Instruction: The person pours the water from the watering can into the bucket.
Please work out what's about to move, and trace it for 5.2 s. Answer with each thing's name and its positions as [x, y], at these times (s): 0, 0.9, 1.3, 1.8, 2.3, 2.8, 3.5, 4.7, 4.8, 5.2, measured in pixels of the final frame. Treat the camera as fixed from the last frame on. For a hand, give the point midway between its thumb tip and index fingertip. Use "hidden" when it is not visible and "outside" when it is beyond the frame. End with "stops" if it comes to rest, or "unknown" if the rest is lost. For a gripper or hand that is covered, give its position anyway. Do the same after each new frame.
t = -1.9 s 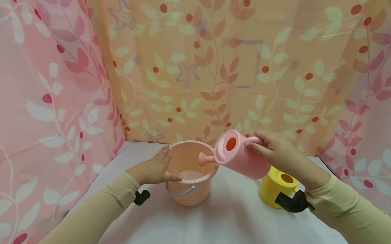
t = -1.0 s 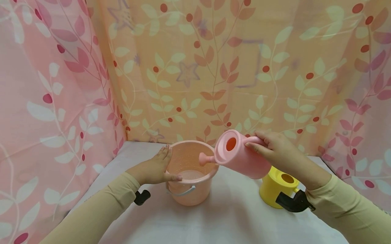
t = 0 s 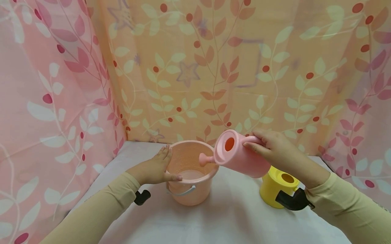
right hand: [246, 148] [245, 148] [245, 148] [245, 148] [245, 148] [245, 148] [245, 147] [239, 146] stops

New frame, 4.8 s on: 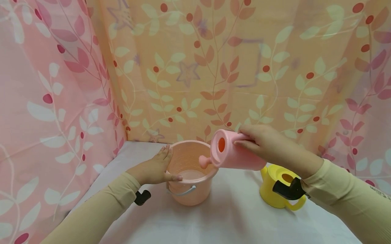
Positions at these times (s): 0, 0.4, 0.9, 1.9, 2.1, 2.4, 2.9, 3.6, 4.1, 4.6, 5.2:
right hand: [238, 146] [237, 144] [235, 142] [234, 139] stops

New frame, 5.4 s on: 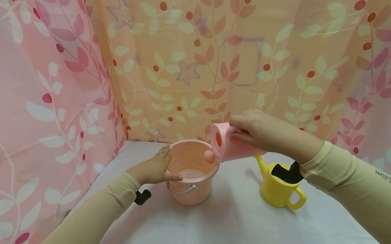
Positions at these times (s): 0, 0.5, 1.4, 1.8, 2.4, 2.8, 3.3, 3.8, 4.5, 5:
pink watering can: [236, 144] [236, 144] [237, 145] [237, 145] [240, 143] [245, 142] [253, 147] [258, 151] [259, 161] [253, 176]
right hand: [235, 137] [236, 136] [235, 138] [235, 138] [241, 137] [248, 135] [257, 135] [268, 140] [277, 154] [268, 170]

